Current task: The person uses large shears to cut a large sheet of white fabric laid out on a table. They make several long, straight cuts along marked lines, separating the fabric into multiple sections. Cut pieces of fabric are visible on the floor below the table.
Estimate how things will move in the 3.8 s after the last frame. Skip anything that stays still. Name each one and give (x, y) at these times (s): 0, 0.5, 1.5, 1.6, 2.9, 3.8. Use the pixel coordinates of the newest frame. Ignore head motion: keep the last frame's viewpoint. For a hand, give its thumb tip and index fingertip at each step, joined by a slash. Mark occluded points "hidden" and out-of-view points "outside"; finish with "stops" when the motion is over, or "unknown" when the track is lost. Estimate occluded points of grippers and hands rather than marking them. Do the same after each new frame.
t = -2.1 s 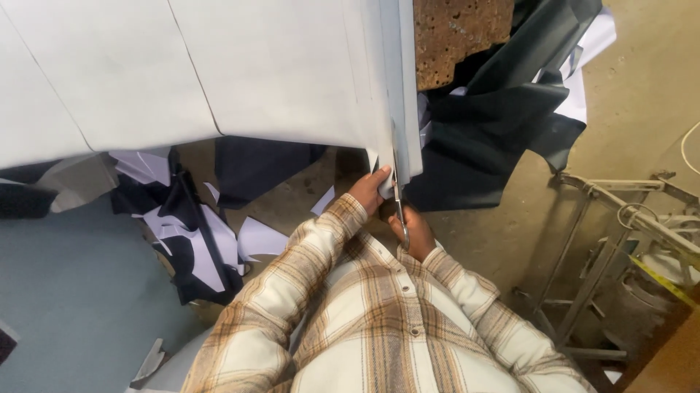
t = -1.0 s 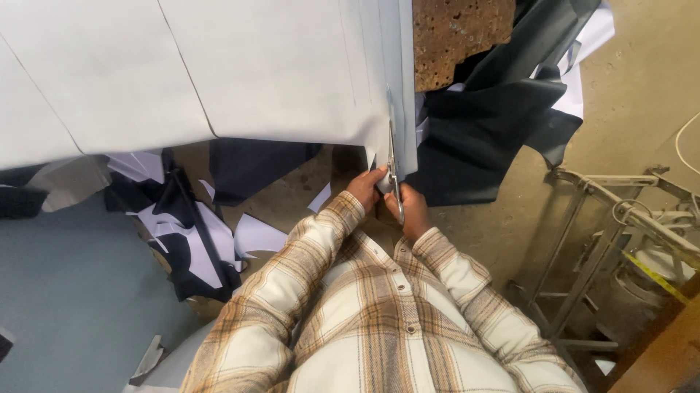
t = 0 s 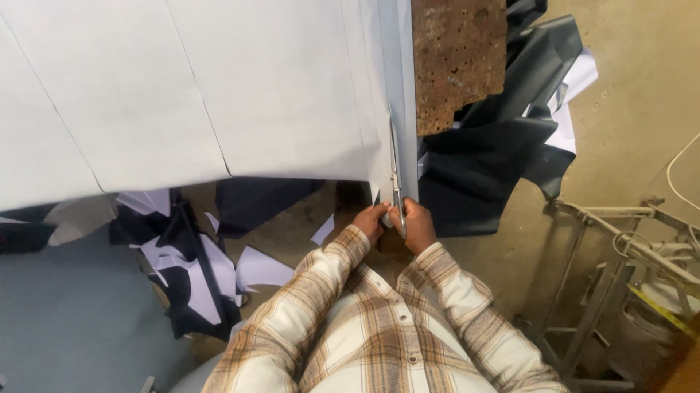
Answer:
large metal shears: (395, 178) (394, 155) (388, 107) (388, 99) (380, 31) outside
large white fabric sheet: (210, 90) (194, 69) (195, 72) (197, 71) (192, 58) (193, 52)
left hand: (386, 205)/(384, 210) (389, 202)/(389, 206) stops
right hand: (389, 206)/(397, 213) (389, 188)/(395, 195) (380, 146)/(389, 156) (380, 139)/(388, 149) (374, 80)/(382, 89) (374, 40)/(380, 48)

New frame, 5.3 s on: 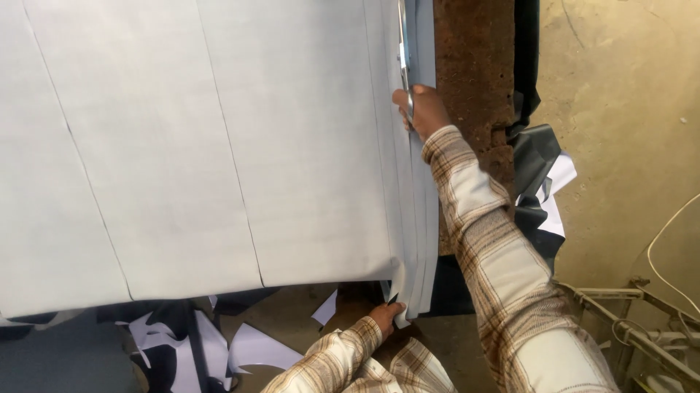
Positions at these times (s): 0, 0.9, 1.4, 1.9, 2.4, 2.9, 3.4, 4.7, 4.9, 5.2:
large metal shears: (404, 63) (401, 20) (403, 26) (415, 145) (455, 327) (448, 371) (442, 376) (413, 329) stops
large white fabric sheet: (227, 142) (230, 141) (231, 143) (242, 201) (240, 228) (245, 242) (246, 244) (251, 257) stops
left hand: (396, 323)/(409, 304) (403, 303)/(408, 308) (402, 303)/(407, 308) (416, 320)/(422, 317) (394, 290)/(405, 283) (407, 299)/(402, 292) (400, 300)/(404, 302) (401, 319)/(407, 315) (399, 318)/(405, 313) (397, 316)/(403, 311)
right hand: (396, 100)/(406, 106) (394, 64)/(401, 69) (398, 68)/(406, 73) (410, 165)/(425, 169) (456, 362)/(465, 373) outside outside (403, 362)/(408, 360) stops

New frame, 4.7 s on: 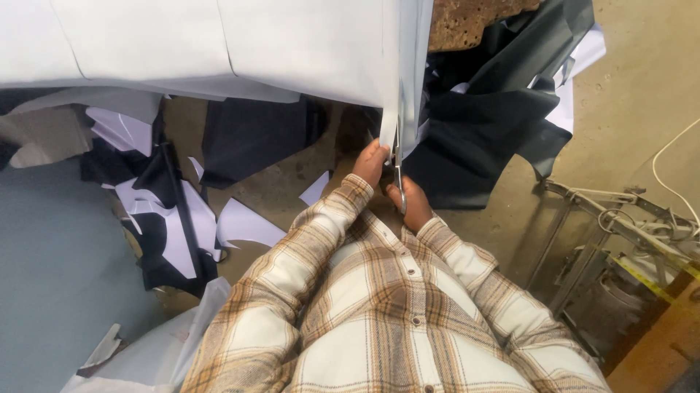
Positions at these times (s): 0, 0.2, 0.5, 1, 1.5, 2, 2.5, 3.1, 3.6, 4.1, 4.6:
large metal shears: (398, 154) (397, 156) (396, 154) (395, 141) (396, 133) (395, 123) (394, 112) (398, 91) (397, 87) (399, 62) (398, 28)
large white fabric sheet: (222, 43) (221, 44) (221, 39) (217, 26) (214, 12) outside outside outside outside outside outside
left hand: (387, 147)/(394, 145) (385, 146)/(392, 144) (383, 149)/(390, 145) (382, 146)/(389, 145) (381, 146)/(388, 147) (380, 144)/(386, 147) (380, 146)/(385, 147) (379, 147)/(382, 151) stops
right hand: (384, 185)/(389, 188) (385, 184)/(389, 190) (384, 183)/(388, 189) (385, 169)/(390, 178) (386, 160)/(390, 168) (386, 151)/(391, 160) (385, 143)/(390, 153) (385, 122)/(392, 132) (387, 121)/(393, 132) (387, 100)/(394, 111) (387, 71)/(392, 82)

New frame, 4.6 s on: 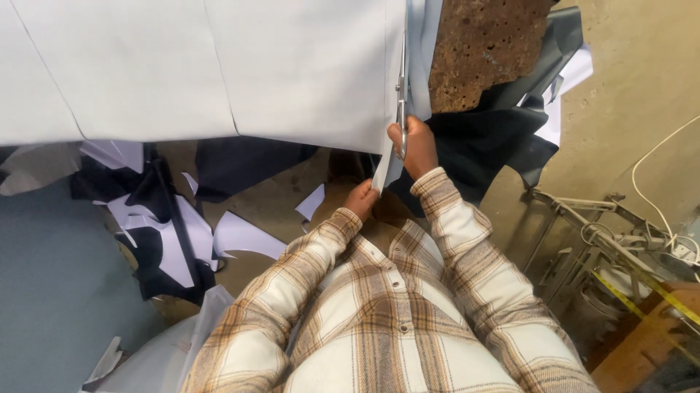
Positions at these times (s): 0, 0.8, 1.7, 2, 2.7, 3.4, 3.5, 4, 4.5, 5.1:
large metal shears: (401, 87) (403, 65) (412, 59) (413, 61) (406, 46) (405, 41) (405, 41) (408, 6) outside outside
large white fabric sheet: (221, 70) (217, 56) outside stops
left hand: (378, 189)/(380, 192) (375, 189)/(376, 191) (397, 113)/(408, 80) (419, 130)/(432, 92) (406, 124)/(404, 108) (407, 126)/(409, 110) (407, 125)/(410, 110) (403, 128)/(419, 98) (402, 129)/(423, 97) (413, 129)/(425, 107)
right hand: (390, 128)/(395, 137) (391, 108)/(395, 118) (404, 106)/(409, 117) (400, 107)/(409, 119) (410, 67)/(398, 94) (391, 80)/(396, 100) (390, 77)/(396, 99) (400, 55)/(405, 71) (400, 38)/(407, 49) (398, 38)/(401, 52)

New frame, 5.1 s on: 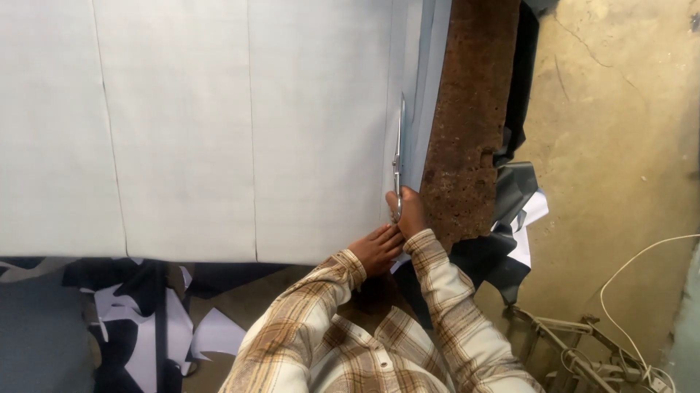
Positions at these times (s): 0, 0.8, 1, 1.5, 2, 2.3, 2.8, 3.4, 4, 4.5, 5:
large metal shears: (397, 163) (398, 133) (399, 125) (399, 116) (402, 86) (404, 66) (405, 55) (403, 27) (405, 0) outside outside
right hand: (389, 196)/(391, 205) (388, 168)/(391, 176) (388, 160)/(392, 169) (390, 150)/(392, 158) (393, 125)/(395, 133) (391, 100)/(395, 109) (393, 90)/(396, 98) (395, 64)/(403, 71) (395, 39)/(405, 45) (399, 16)/(400, 21) (397, 10)/(404, 15)

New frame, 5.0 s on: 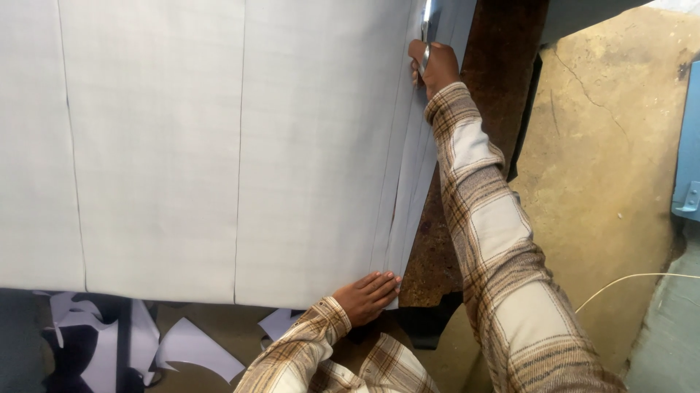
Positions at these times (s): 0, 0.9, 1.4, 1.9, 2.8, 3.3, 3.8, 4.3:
large metal shears: (427, 19) (405, 152) (397, 294) (410, 391) (377, 392) (356, 349) stops
large white fabric sheet: (221, 147) (221, 147) (221, 147) (239, 209) (237, 254) (238, 267) stops
left hand: (384, 310)/(400, 290) (389, 312)/(401, 286) (345, 282)/(346, 278) (346, 262)/(355, 259) (351, 326)/(356, 325) (351, 335)/(359, 332) stops
right hand: (411, 54)/(417, 60) (391, 181)/(399, 189) (384, 328)/(392, 330) outside outside (340, 388)/(344, 383) (344, 389)/(346, 386) (345, 381)/(349, 381)

